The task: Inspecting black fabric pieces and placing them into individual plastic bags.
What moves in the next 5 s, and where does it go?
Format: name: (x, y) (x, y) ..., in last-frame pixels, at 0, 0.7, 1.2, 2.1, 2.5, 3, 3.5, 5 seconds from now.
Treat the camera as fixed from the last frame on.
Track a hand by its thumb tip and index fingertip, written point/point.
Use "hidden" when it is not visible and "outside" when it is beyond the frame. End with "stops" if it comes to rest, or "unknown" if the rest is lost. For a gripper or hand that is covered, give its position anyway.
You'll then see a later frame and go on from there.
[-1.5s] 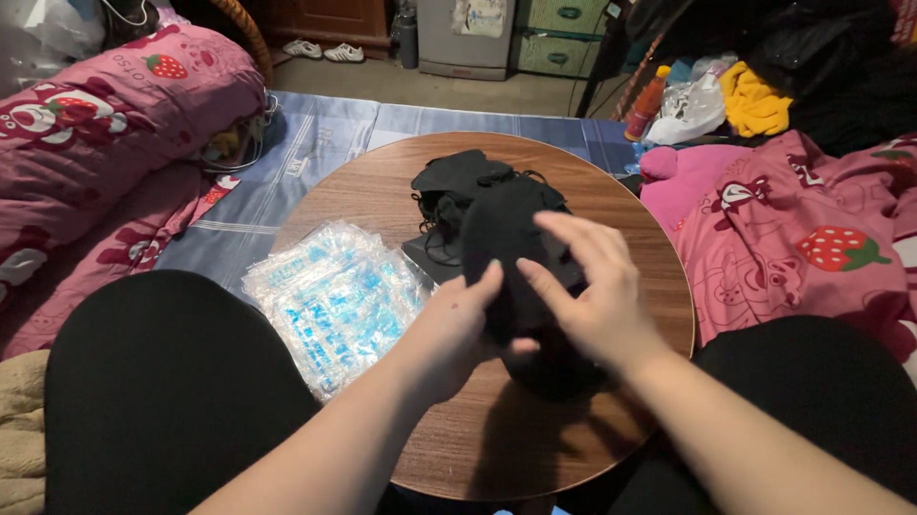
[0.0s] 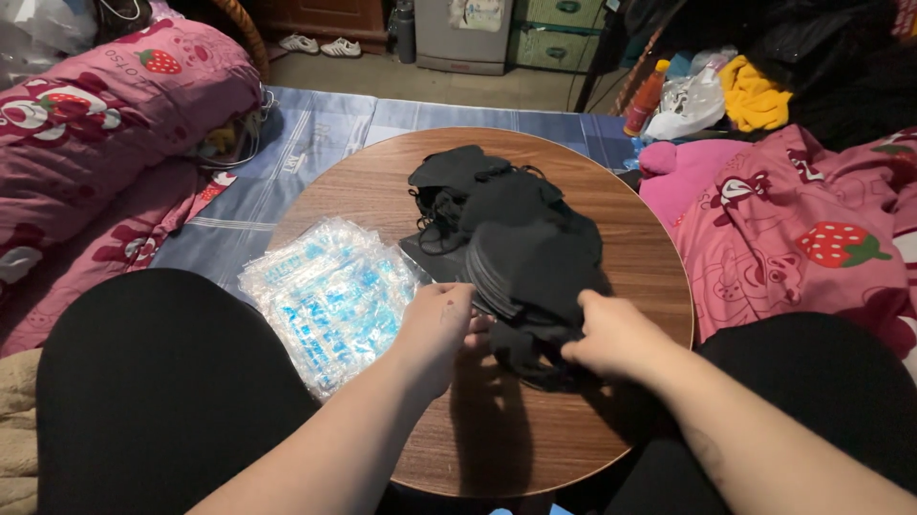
stack of black fabric masks: (533, 283) (558, 322) stops
black fabric mask: hidden (536, 275) (536, 276) (515, 284) (496, 282) (487, 279) (486, 278) (513, 298)
black fabric mask: hidden hidden hidden hidden (551, 280) (555, 267) (553, 250) (527, 288)
left hand: (473, 296)/(469, 301) (475, 297)/(470, 301) (485, 297)/(479, 302) (524, 245)/(549, 291) (493, 247)/(510, 285) (479, 243)/(498, 274) (482, 237)/(503, 279) (530, 267)/(547, 309)
right hand: (560, 360)/(582, 320) (541, 299)/(572, 247) (542, 308)/(573, 263) (541, 270)/(543, 247) (563, 282)/(594, 257) (568, 255)/(586, 246) (589, 216)/(593, 209) (538, 262)/(543, 240)

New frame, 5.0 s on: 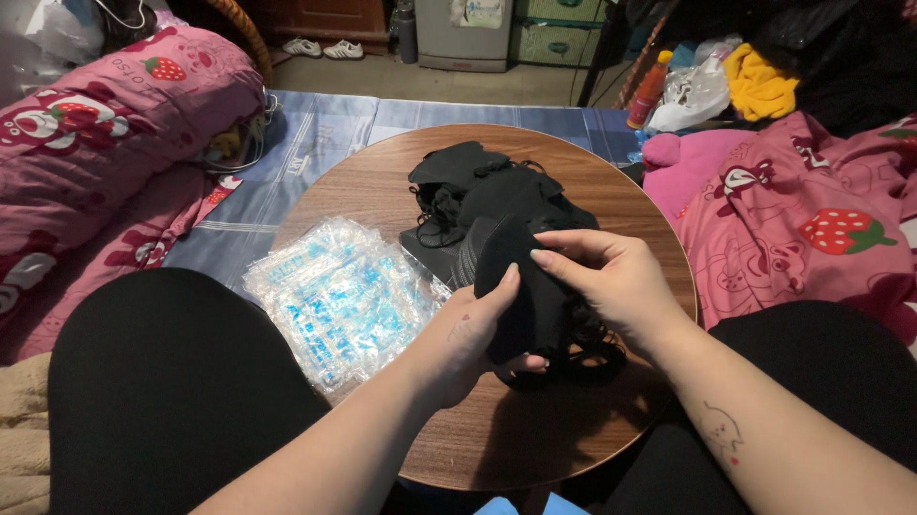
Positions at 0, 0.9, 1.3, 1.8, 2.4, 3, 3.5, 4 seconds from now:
stack of black fabric masks: (556, 315) (533, 280) (532, 275) (544, 293) stops
black fabric mask: (509, 293) (444, 261) (442, 261) (446, 262) (461, 266) (462, 268) (477, 261) (485, 269)
black fabric mask: hidden hidden hidden hidden (568, 275) (565, 265) (541, 260) (528, 276)
left hand: (523, 262)/(543, 303) (427, 237)/(445, 263) (421, 242)/(439, 268) (423, 243)/(442, 269) (437, 246)/(459, 276) (445, 250)/(464, 278) (479, 240)/(500, 281) (511, 244)/(524, 286)
right hand: (534, 257)/(538, 235) (540, 280)/(557, 251) (533, 288)/(557, 273) (584, 294)/(612, 299) (562, 291)/(590, 244) (581, 239)/(603, 217) (559, 227)/(569, 211) (540, 242)/(544, 221)

